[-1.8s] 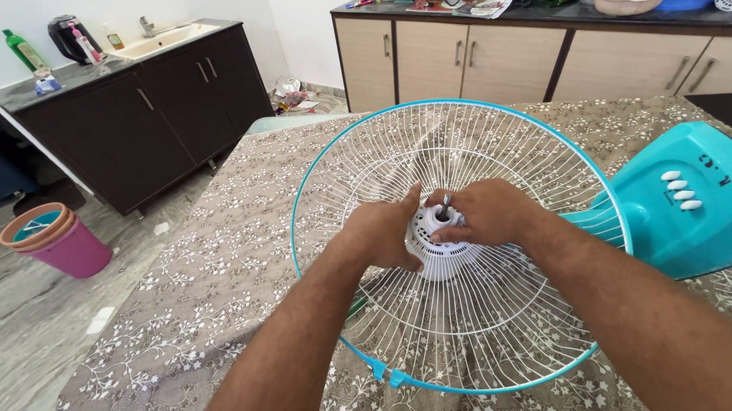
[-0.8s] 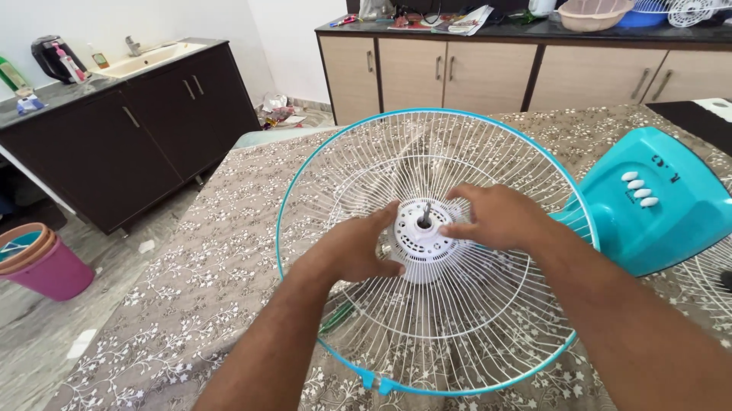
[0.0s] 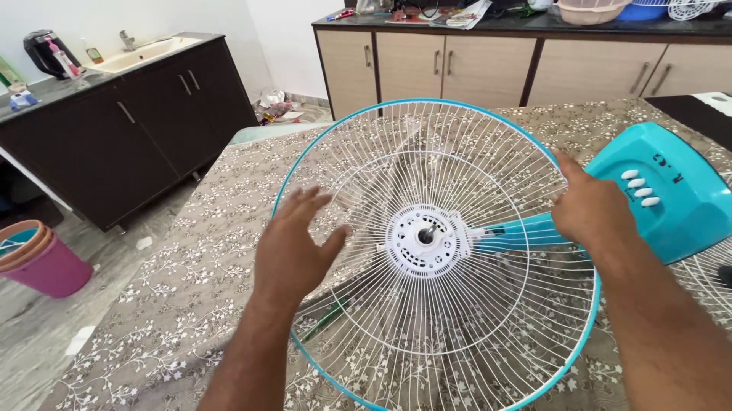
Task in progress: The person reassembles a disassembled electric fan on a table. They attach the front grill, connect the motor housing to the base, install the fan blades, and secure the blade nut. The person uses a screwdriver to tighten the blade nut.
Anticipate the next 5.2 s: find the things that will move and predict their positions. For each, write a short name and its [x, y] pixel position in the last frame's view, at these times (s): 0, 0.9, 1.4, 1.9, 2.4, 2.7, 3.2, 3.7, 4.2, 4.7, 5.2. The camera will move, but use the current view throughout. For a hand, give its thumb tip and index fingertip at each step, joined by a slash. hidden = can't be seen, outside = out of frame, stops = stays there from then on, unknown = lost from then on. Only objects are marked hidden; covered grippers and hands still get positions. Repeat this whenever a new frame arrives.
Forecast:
turquoise table fan with rear grill: [480, 236] [484, 214] [484, 225] [462, 226] stops
bolt with white wing knob: hidden hidden hidden outside outside outside [653, 391] [647, 364] [640, 339] [549, 325] [609, 293]
left hand: [349, 233]/[328, 195] [309, 200]/[303, 186] [316, 208]/[288, 188] [503, 262]/[502, 261] outside outside outside outside/[710, 403] [674, 348]/[669, 333] [578, 332]/[576, 317] [329, 270]/[292, 261]
right hand: [558, 199]/[560, 149] [565, 187]/[556, 193] [565, 213]/[575, 208] [660, 279]/[676, 277] outside outside outside outside [707, 334]/[666, 333] [590, 312]/[561, 317] [599, 276]/[595, 277]

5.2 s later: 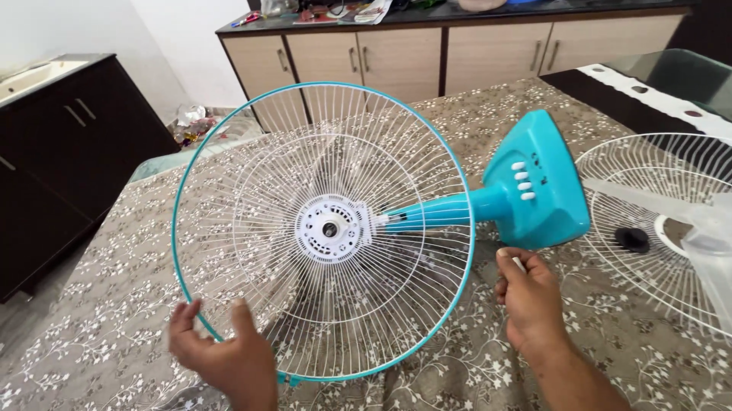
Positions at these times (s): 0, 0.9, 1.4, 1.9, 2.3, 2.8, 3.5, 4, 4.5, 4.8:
turquoise table fan with rear grill: [381, 220] [384, 227] [384, 224] [381, 223] [384, 222] [386, 224] [367, 213] [336, 234] [323, 249] [326, 246]
bolt with white wing knob: [518, 265] hidden hidden [608, 252] [603, 254] hidden hidden [504, 270] [478, 306] [471, 322]
left hand: [240, 303]/[197, 302] [206, 311]/[232, 314] [212, 305]/[226, 307] [252, 342]/[197, 353] [281, 377]/[279, 369] [305, 370]/[300, 361] [244, 327]/[249, 321] [244, 322]/[223, 330] [333, 362]/[334, 345] [436, 410]/[417, 353]
right hand: [502, 253]/[500, 255] [464, 243]/[454, 251] [452, 257]/[461, 255] [551, 243]/[597, 238] [548, 249]/[601, 238] [537, 211]/[594, 197] [522, 225]/[561, 187] [420, 338]/[477, 241] [431, 338]/[446, 292] [421, 367]/[437, 318]

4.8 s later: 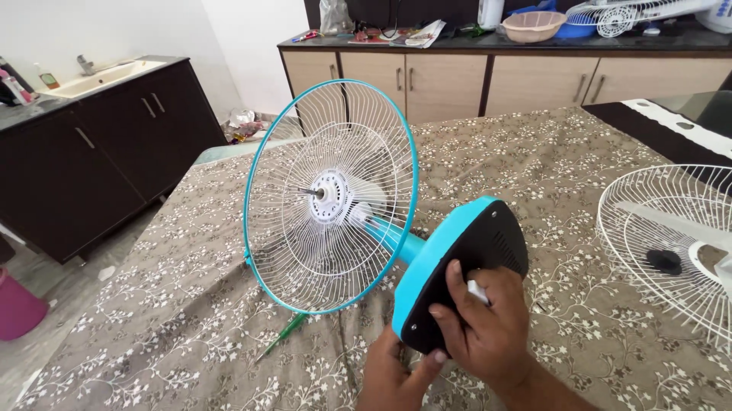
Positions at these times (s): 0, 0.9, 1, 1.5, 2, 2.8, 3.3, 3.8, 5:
turquoise table fan with rear grill: [364, 215] [334, 221] [332, 221] [320, 230] [312, 241] [336, 222] [357, 206] [358, 207] [372, 216]
bolt with white wing knob: [478, 292] [422, 282] [419, 281] [404, 279] hidden hidden hidden [378, 260] [575, 125]
left hand: [440, 354]/[429, 311] [193, 346]/[226, 316] [181, 343]/[219, 317] [156, 332]/[180, 321] [311, 374]/[220, 378] [312, 372]/[237, 350] [281, 309]/[240, 296] [263, 283]/[233, 273] [261, 268]/[234, 252]
right hand: [431, 305]/[448, 265] [461, 294]/[472, 279] [448, 291]/[460, 276] [397, 280]/[392, 277] [353, 246]/[350, 266] [316, 245]/[311, 248] [336, 217]/[331, 222] [365, 264]/[362, 272] [534, 119]/[554, 124]

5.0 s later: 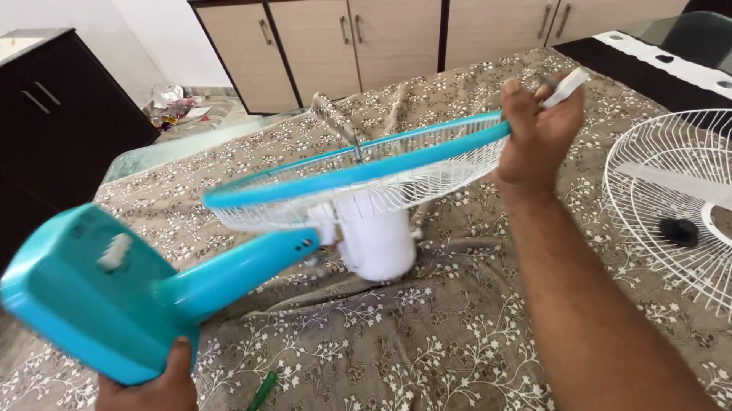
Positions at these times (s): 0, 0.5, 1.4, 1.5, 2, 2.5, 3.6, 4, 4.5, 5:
turquoise table fan with rear grill: [320, 232] [418, 232] [422, 225] [423, 226] [420, 225] [424, 228] stops
bolt with white wing knob: [565, 88] outside [717, 72] [717, 101] [456, 258] [432, 257] [419, 255] [425, 249] [424, 251] [417, 255]
left hand: [181, 333]/[138, 320] [289, 313]/[262, 301] [313, 323]/[289, 326] [313, 323]/[288, 325] [313, 328]/[251, 317] [398, 333]/[386, 303] [359, 279]/[363, 240] stops
right hand: [510, 85]/[536, 88] [646, 41]/[693, 33] [665, 70]/[701, 52] [675, 97]/[729, 72] [451, 265]/[442, 274] [421, 266]/[437, 250] [412, 265]/[427, 241] [415, 259]/[430, 244] [431, 238]/[424, 256] [426, 245]/[415, 267]

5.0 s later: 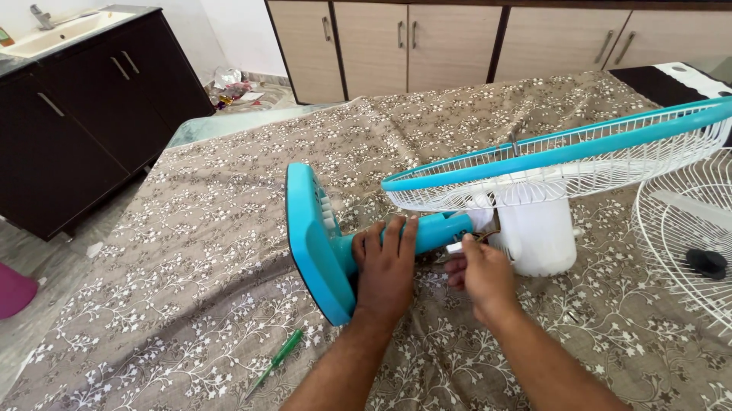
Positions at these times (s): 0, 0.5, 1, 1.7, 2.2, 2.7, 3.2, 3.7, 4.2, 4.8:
left hand: [401, 254]/[411, 218] [399, 254]/[410, 218] [400, 254]/[409, 219] [397, 253]/[408, 217] [438, 293]/[423, 273] [413, 263]/[419, 241] [411, 266]/[423, 243] [415, 266]/[427, 242] [415, 269]/[419, 242] [415, 270]/[420, 242]
right hand: [466, 238]/[451, 257] [457, 248]/[467, 261] [458, 242]/[448, 262] [465, 242]/[453, 260] [456, 245]/[469, 242] [458, 255]/[481, 244] [457, 243]/[463, 258] [471, 235]/[452, 257] [468, 234]/[465, 260] [469, 237]/[455, 258]

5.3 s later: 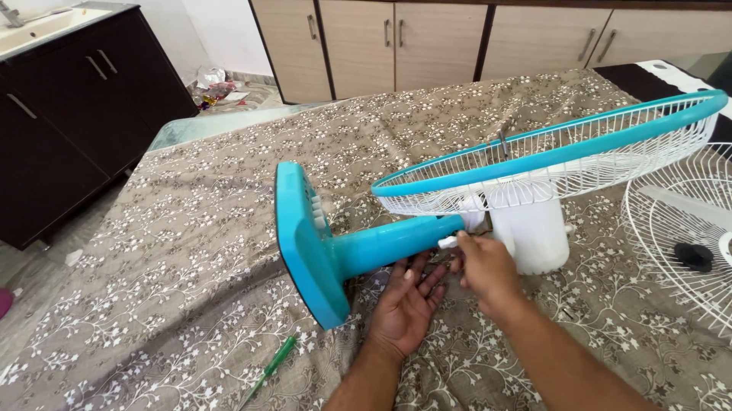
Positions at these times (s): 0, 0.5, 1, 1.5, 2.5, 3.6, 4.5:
right hand: [458, 235]/[454, 258] [449, 238]/[458, 243] [446, 246]/[463, 243] [445, 250]/[465, 242] [443, 267]/[442, 247] [449, 271]/[456, 238] [441, 275]/[450, 252]

